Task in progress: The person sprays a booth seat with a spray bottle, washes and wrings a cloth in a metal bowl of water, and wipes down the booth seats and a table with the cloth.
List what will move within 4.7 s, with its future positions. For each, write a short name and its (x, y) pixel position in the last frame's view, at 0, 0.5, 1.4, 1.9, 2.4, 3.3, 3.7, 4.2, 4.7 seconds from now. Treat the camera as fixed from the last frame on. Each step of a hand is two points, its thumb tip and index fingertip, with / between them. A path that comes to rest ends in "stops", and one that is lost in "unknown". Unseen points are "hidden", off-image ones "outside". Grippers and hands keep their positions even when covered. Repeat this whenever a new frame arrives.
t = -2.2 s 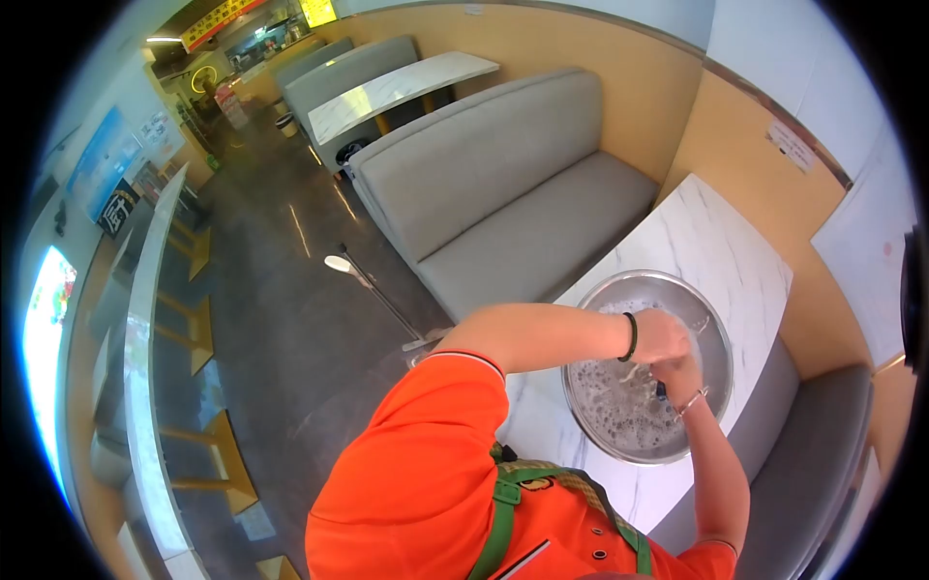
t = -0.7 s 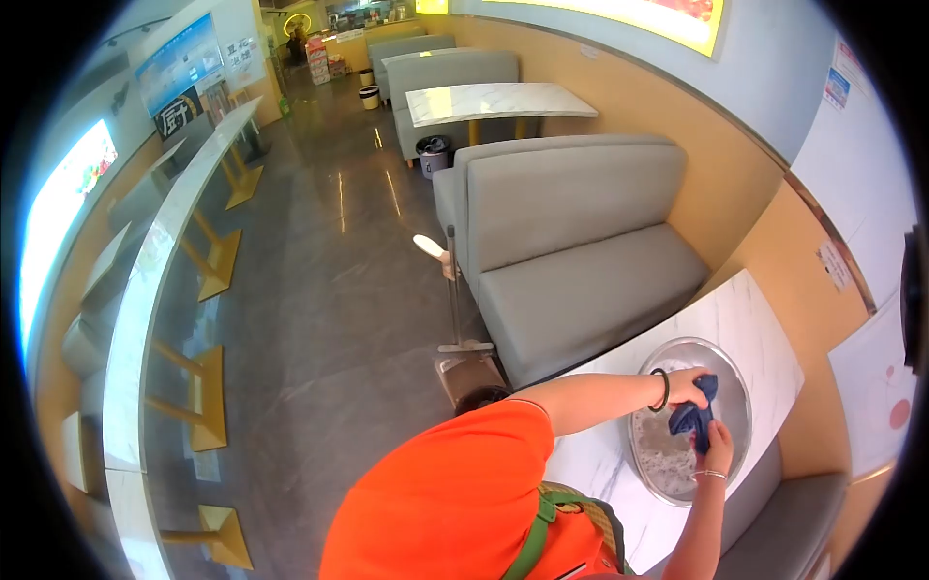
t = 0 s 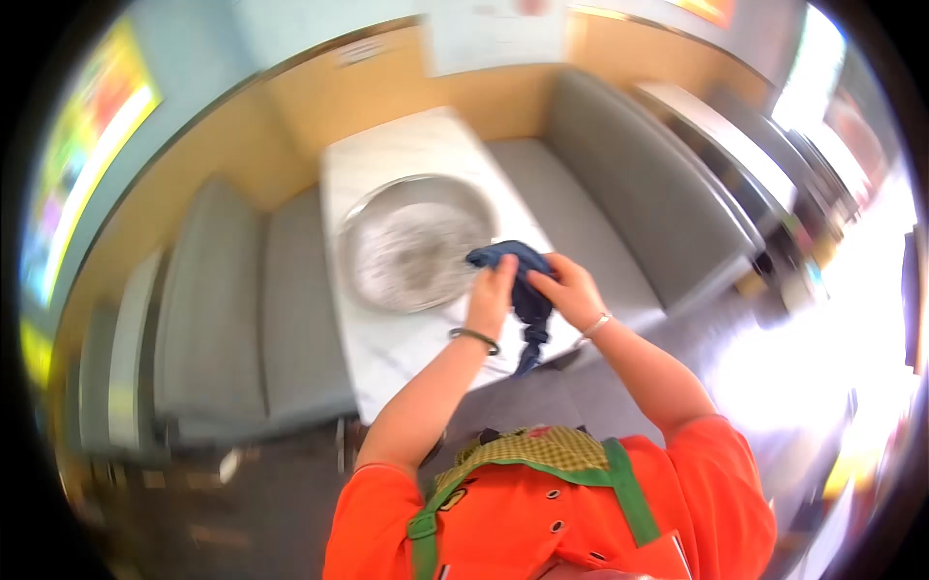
blue cloth: (524, 290) (768, 385) (810, 286) (815, 225) (781, 181) (691, 153) (654, 186) (611, 150) (612, 132)
left hand: (505, 253)/(520, 268) (761, 348)/(764, 350) (814, 260)/(815, 256) (822, 225)/(818, 215) (794, 188)/(787, 176) (719, 171)/(712, 161) (667, 148)/(654, 124) (676, 157)/(665, 137) (662, 140)/(654, 136)
right hand: (532, 272)/(534, 259) (793, 385)/(788, 373) (807, 302)/(804, 303) (814, 222)/(809, 220) (776, 181)/(769, 182) (689, 155)/(684, 151) (666, 190)/(656, 187) (609, 148)/(604, 147) (613, 126)/(612, 128)

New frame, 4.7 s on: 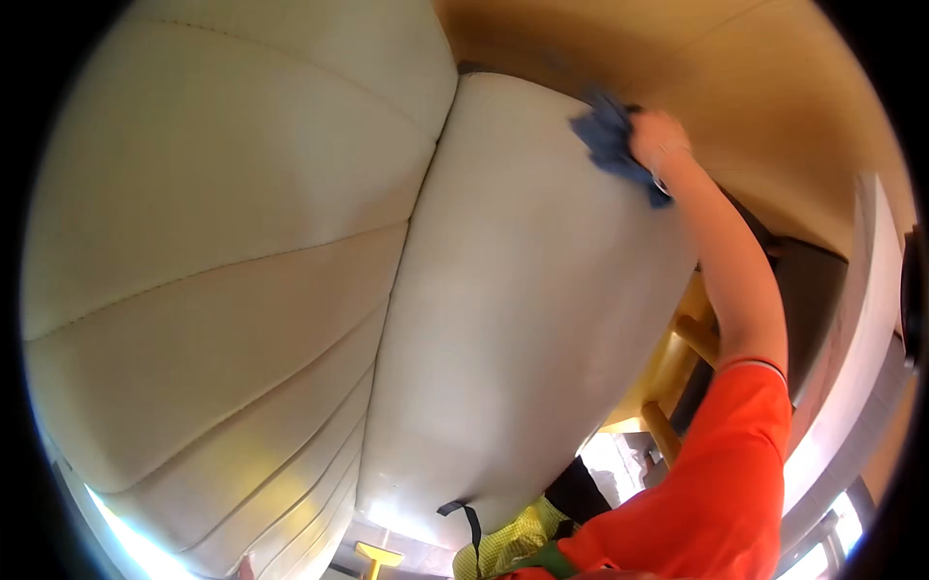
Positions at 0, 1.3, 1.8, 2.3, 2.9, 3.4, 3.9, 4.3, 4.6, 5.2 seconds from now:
blue cloth: (620, 142) hidden hidden hidden (657, 277) (483, 440) (519, 154) (409, 408) (420, 518) (505, 418)

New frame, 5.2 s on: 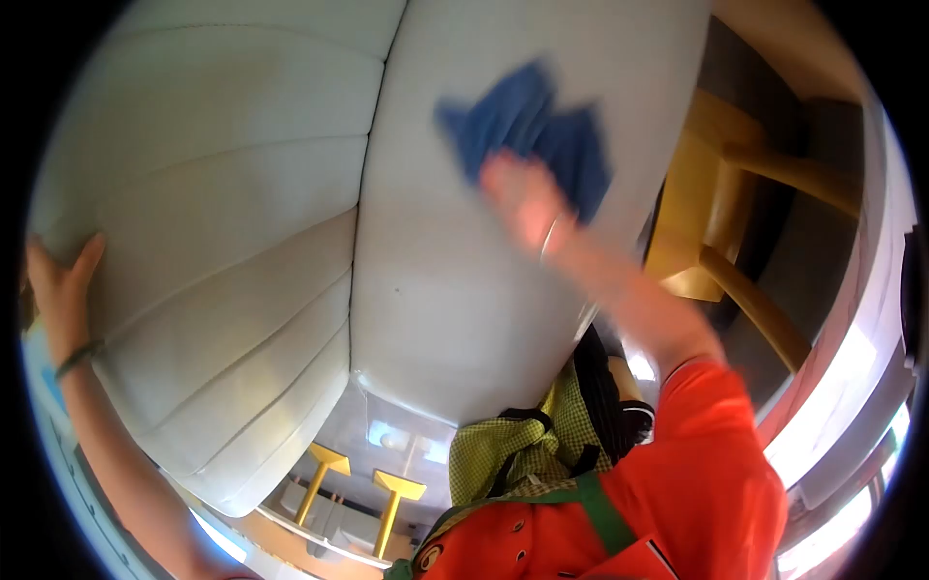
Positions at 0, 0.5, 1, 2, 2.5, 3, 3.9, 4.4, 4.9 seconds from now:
blue cloth: (528, 138) (594, 184) (577, 344) hidden hidden (609, 214) (613, 273) (585, 284) (515, 372)
right hand: (506, 199)/(496, 185) (610, 218)/(592, 188) (567, 357)/(575, 340) unknown

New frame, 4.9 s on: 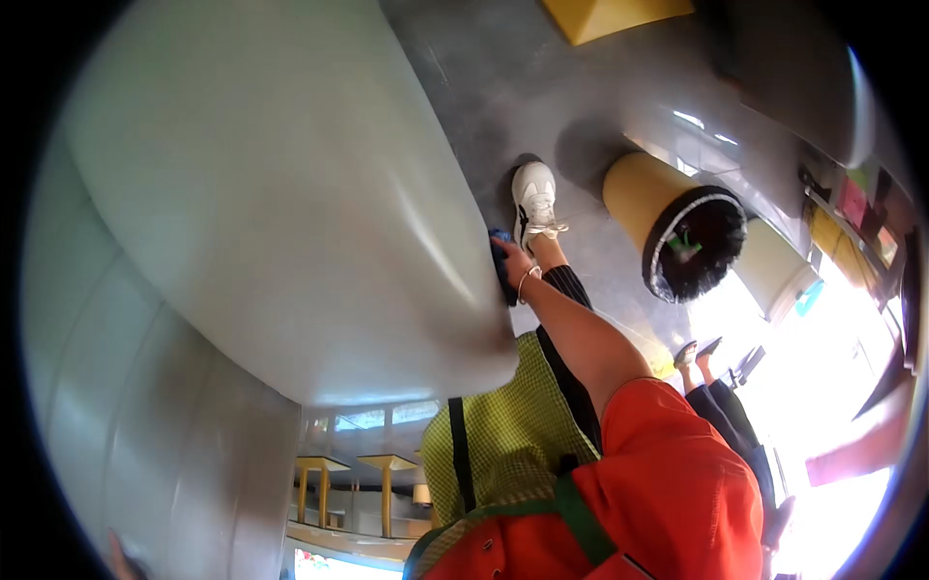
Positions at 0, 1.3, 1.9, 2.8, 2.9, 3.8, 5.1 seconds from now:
blue cloth: (502, 264) (138, 291) (307, 408) (465, 443) (429, 463) (271, 388) (206, 551)
right hand: (499, 259)/(489, 238) (163, 299)/(151, 300) (329, 428)/(326, 424) (472, 434)/(457, 440) (421, 449)/(409, 453) (287, 416)/(283, 410) (221, 551)/(207, 561)

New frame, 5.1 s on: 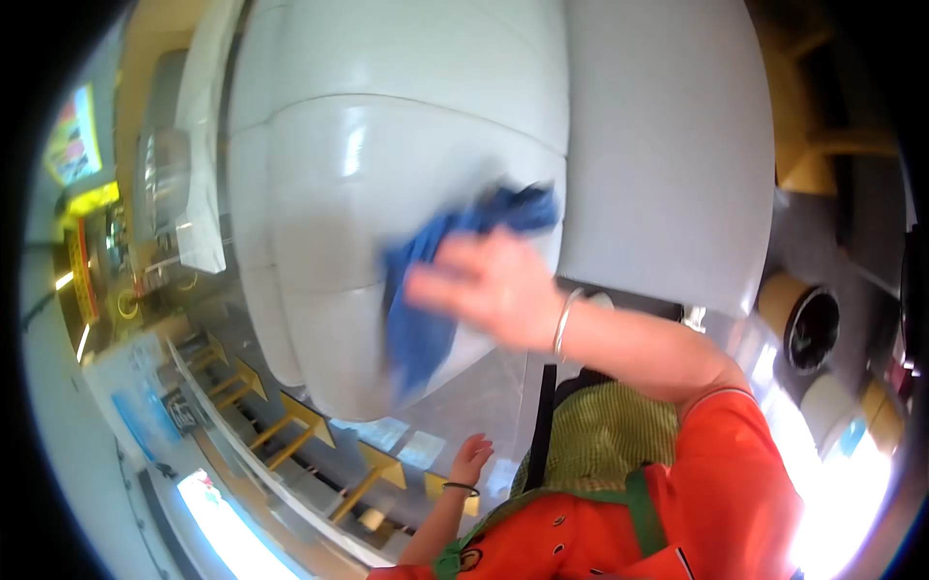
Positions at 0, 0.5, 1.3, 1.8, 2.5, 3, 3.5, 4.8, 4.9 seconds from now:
blue cloth: (443, 268) (421, 375) (270, 300) hidden outside (235, 22) (306, 410) (755, 309) (740, 312)
left hand: (489, 450)/(484, 436) (500, 470)/(499, 463) (493, 446)/(494, 440) (488, 410)/(489, 403) (471, 389)/(470, 384) (493, 424)/(491, 417) (451, 447)/(450, 438) (402, 381)/(403, 369) (419, 385)/(421, 373)
right hand: (464, 294)/(416, 282) (412, 449)/(367, 449) (296, 291)/(254, 288) unknown

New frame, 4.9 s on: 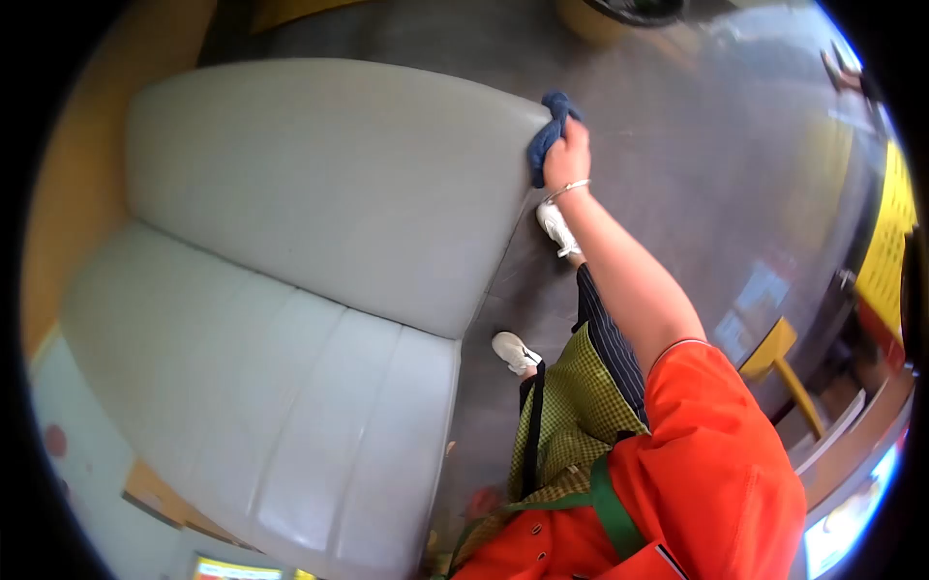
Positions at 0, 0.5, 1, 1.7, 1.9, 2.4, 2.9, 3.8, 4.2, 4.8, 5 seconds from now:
blue cloth: (550, 133) (488, 250) (480, 263) (525, 145) (482, 297) (547, 343) hidden hidden hidden hidden hidden
left hand: (498, 500)/(494, 490) (464, 469)/(459, 461) (449, 442)/(445, 435) (452, 487)/(447, 478) (459, 500)/(454, 491) (511, 468)/(505, 448) (625, 398)/(615, 336) (271, 134)/(272, 130) (304, 40)/(308, 57) (288, 16)/(294, 34) (305, 20)/(316, 43)
right hand: (559, 135)/(554, 117) (491, 239)/(486, 239) (483, 255)/(475, 257) (533, 167)/(538, 145) (474, 305)/(472, 300) (580, 351)/(561, 338) unknown

